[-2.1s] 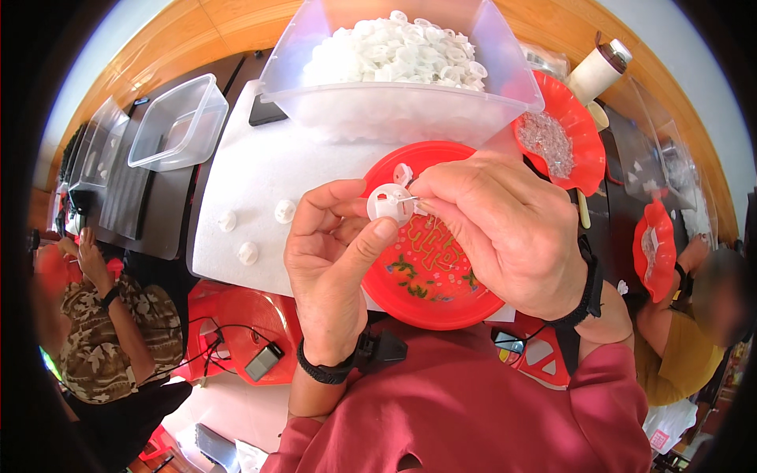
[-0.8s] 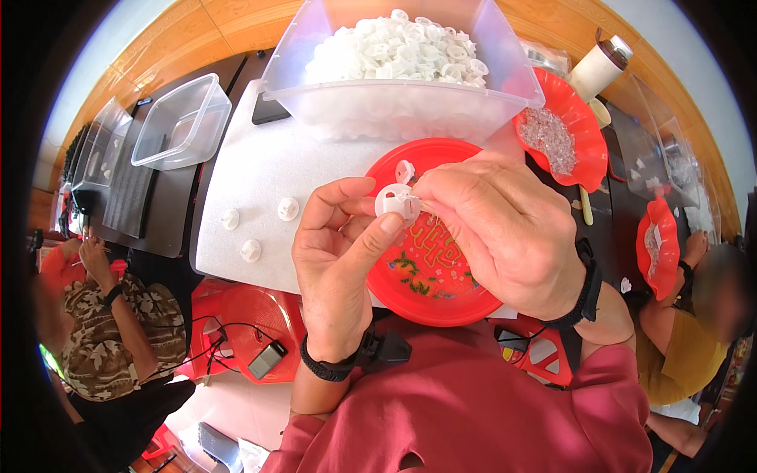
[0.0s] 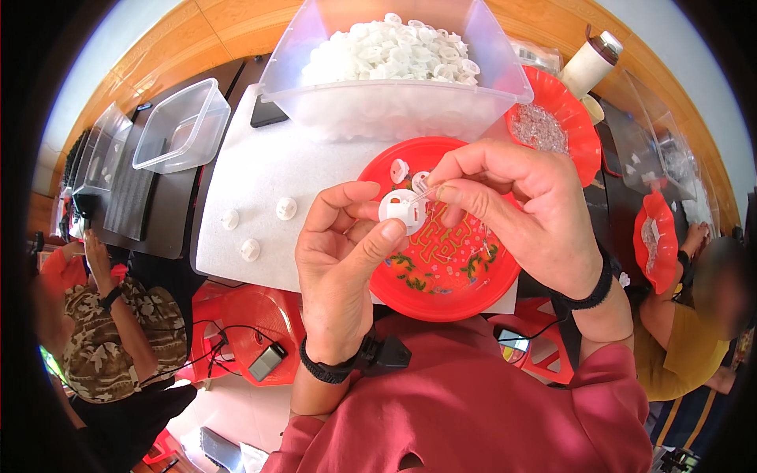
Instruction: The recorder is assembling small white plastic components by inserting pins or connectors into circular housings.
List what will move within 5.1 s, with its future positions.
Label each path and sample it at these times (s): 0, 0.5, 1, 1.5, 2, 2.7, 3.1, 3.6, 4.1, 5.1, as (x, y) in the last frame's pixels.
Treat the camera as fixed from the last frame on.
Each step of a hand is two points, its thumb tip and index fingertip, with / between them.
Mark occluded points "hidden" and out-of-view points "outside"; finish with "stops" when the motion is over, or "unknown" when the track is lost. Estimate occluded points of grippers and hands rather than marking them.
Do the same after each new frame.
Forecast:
white round plastic housing: (402, 210) (406, 215) (415, 157) (527, 52) (521, 50) (512, 44) (509, 47) (504, 46) (500, 46) (490, 36)
small two-legged clear pin: (423, 193) (426, 202) (444, 143) (557, 37) (562, 35) (549, 35) (544, 34) (535, 32) (532, 35) (518, 36)
left hand: (393, 226)/(373, 184) (401, 235)/(376, 190) (416, 175)/(382, 128) (524, 73)/(495, 24) (518, 68)/(491, 24) (510, 63)/(478, 19) (507, 62)/(475, 20) (505, 62)/(475, 16) (508, 69)/(471, 18) (495, 62)/(454, 9)
right hand: (451, 193)/(439, 186) (453, 202)/(448, 188) (480, 151)/(475, 130) (581, 61)/(583, 31) (589, 66)/(589, 32) (573, 63)/(574, 33) (576, 67)/(572, 30) (566, 71)/(563, 28) (558, 67)/(559, 37) (555, 77)/(562, 42)

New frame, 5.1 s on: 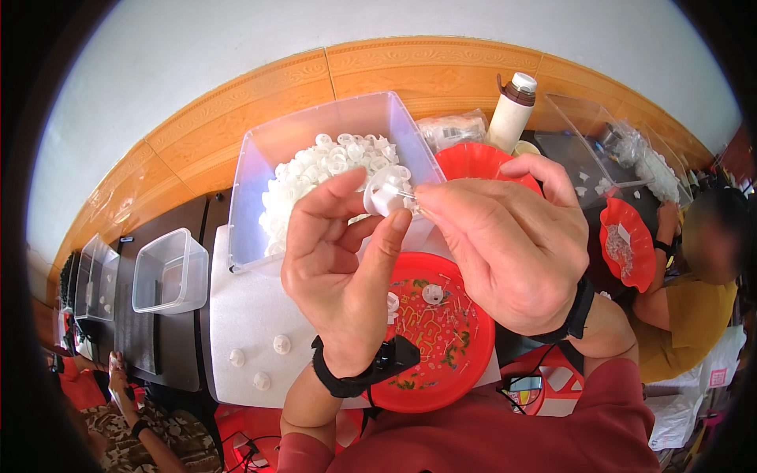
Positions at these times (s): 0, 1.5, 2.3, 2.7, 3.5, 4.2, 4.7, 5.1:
white round plastic housing: (388, 193) (394, 202) (397, 203) (402, 205) (274, 154) (323, 167) (287, 177) (329, 191)
small two-legged clear pin: (407, 195) (417, 206) (421, 208) (436, 210) hidden hidden hidden hidden
left hand: (398, 216)/(352, 178) (411, 230)/(370, 195) (418, 230)/(374, 192) (421, 231)/(379, 195) (247, 195)/(243, 157) (342, 190)/(295, 159) (297, 188)/(268, 153) (304, 212)/(293, 151)
right hand: (452, 212)/(443, 191) (443, 219)/(443, 214) (455, 220)/(456, 195) (460, 220)/(452, 198) (434, 293)/(435, 290) (406, 302)/(411, 301) (418, 294)/(421, 290) (434, 314)/(430, 312)

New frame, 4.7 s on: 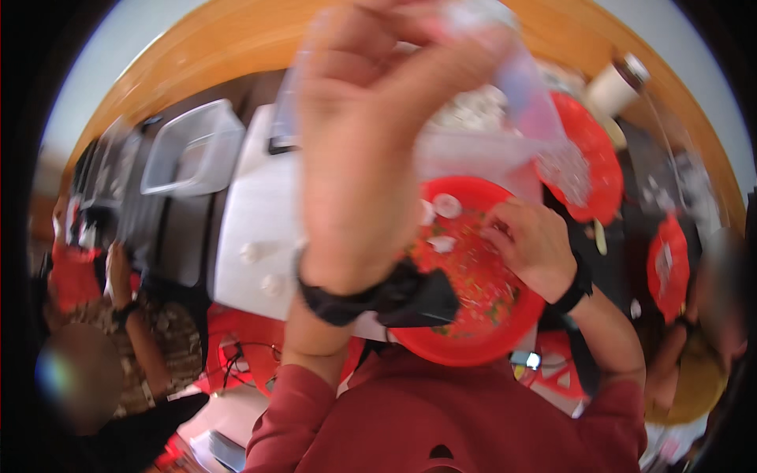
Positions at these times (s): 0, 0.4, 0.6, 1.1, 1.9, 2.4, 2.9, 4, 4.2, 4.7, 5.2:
white round plastic housing: (479, 20) (525, 62) (498, 43) (523, 77) (461, 62) (511, 97) (543, 108) (555, 127) (561, 135) (553, 128) (535, 126)
small two-legged clear pin: hidden hidden hidden hidden hidden hidden (579, 129) (570, 138) (565, 137) (555, 135) (544, 134)
left hand: (497, 36)/outside (501, 64)/(492, 1) (433, 40)/(435, 3) (502, 72)/(500, 37) (439, 56)/(440, 25) (502, 103)/(500, 70) (540, 120)/(533, 88) (553, 125)/(549, 125) (551, 126)/(551, 128) (548, 125)/(550, 136) (537, 117)/(534, 124)
right hand: (492, 233)/(497, 230) (499, 260)/(496, 256) (496, 262)/(490, 256) (522, 235)/(521, 228) (467, 271)/(467, 263) (567, 195)/(560, 195) (587, 137)/(580, 123) (566, 141)/(569, 126) (569, 148)/(574, 122) (563, 144)/(569, 105) (553, 148)/(548, 137)

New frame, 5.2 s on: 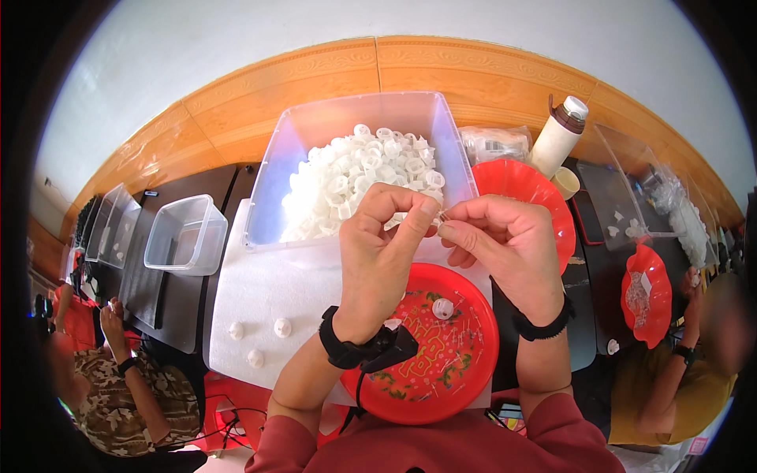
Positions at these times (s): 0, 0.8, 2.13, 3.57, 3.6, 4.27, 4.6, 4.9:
white round plastic housing: (431, 213) (421, 192) (426, 201) (421, 198) (421, 198) (421, 200) (419, 198) (427, 202)
left hand: (429, 205)/(431, 210) (418, 213)/(400, 171) (427, 226)/(411, 187) (422, 221)/(405, 181) (422, 221)/(405, 181) (420, 222)/(406, 186) (417, 222)/(407, 183) (416, 218)/(414, 180)
right hand: (449, 230)/(448, 219) (454, 234)/(448, 235) (454, 230)/(447, 240) (450, 227)/(447, 235) (452, 226)/(448, 235) (448, 230)/(446, 234) (454, 227)/(449, 234) (458, 224)/(455, 228)

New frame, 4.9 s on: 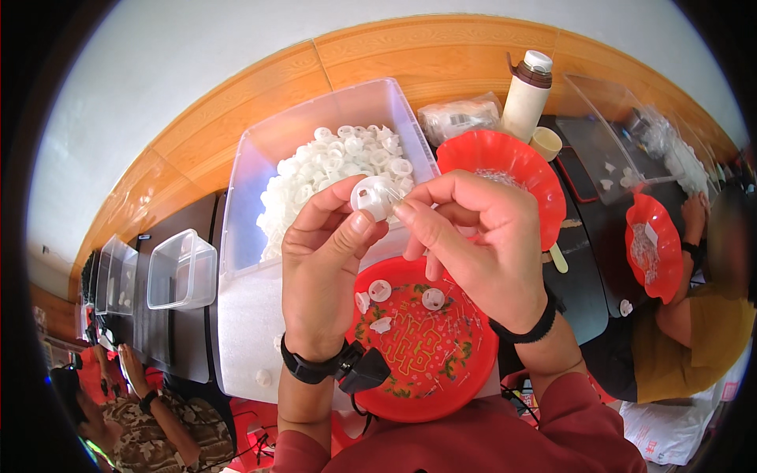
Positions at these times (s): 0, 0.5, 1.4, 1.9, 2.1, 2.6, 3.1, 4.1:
white round plastic housing: (374, 197) (364, 209) (348, 324) (319, 347) (312, 348) (316, 348) stops
small two-legged clear pin: (395, 200) (390, 218) (362, 321) (336, 362) (325, 357) (317, 352) (317, 355) (321, 360)
left hand: (363, 217)/(356, 177) (353, 220)/(352, 190) (339, 324)/(348, 308) (320, 374)/(296, 304) (313, 372)/(289, 307) (320, 369)/(293, 309) (321, 368)/(298, 309) (328, 373)/(301, 317)
right hand: (405, 215)/(407, 218) (411, 226)/(407, 223) (378, 338)/(373, 322) (368, 353)/(357, 353) (362, 345)/(348, 348) (346, 340)/(333, 342) (346, 346)/(334, 346) (349, 351)/(335, 353)

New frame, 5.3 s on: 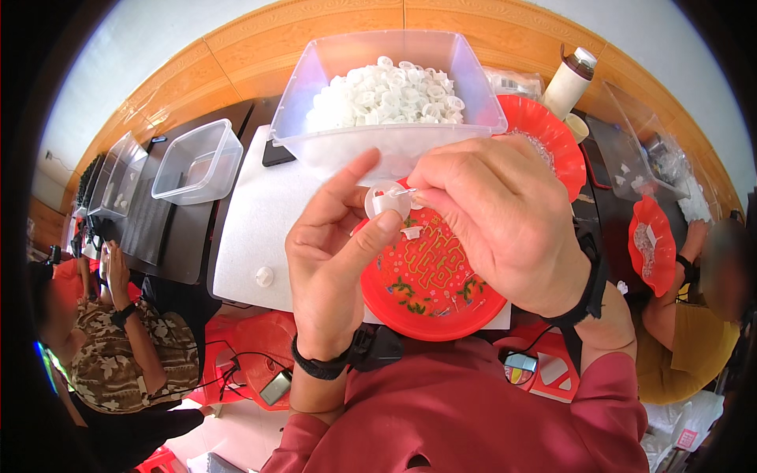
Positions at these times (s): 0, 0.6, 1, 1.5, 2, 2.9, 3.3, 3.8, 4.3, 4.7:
white round plastic housing: (387, 202) (380, 201) (368, 200) (355, 202) (365, 210) (377, 226) (369, 235) (359, 239) (349, 243) (308, 226)
small two-legged clear pin: (405, 193) (396, 198) (383, 199) (380, 207) (381, 213) (396, 238) (383, 246) (371, 249) (358, 251) hidden
left hand: (396, 217)/(377, 161) (391, 218)/(362, 186) (377, 219)/(338, 183) (372, 221)/(329, 194) (384, 233)/(341, 209) (384, 249)/(352, 227) (376, 253)/(347, 229) (366, 260)/(340, 237) (358, 261)/(328, 240) (311, 240)/(291, 221)
right hand: (437, 195)/(433, 181) (437, 209)/(425, 191) (424, 217)/(419, 193) (404, 223)/(410, 213) (403, 227)/(400, 217) (392, 264)/(384, 205) (386, 268)/(376, 215) (368, 263)/(369, 223) (363, 257)/(359, 223) (365, 224)/(364, 189)

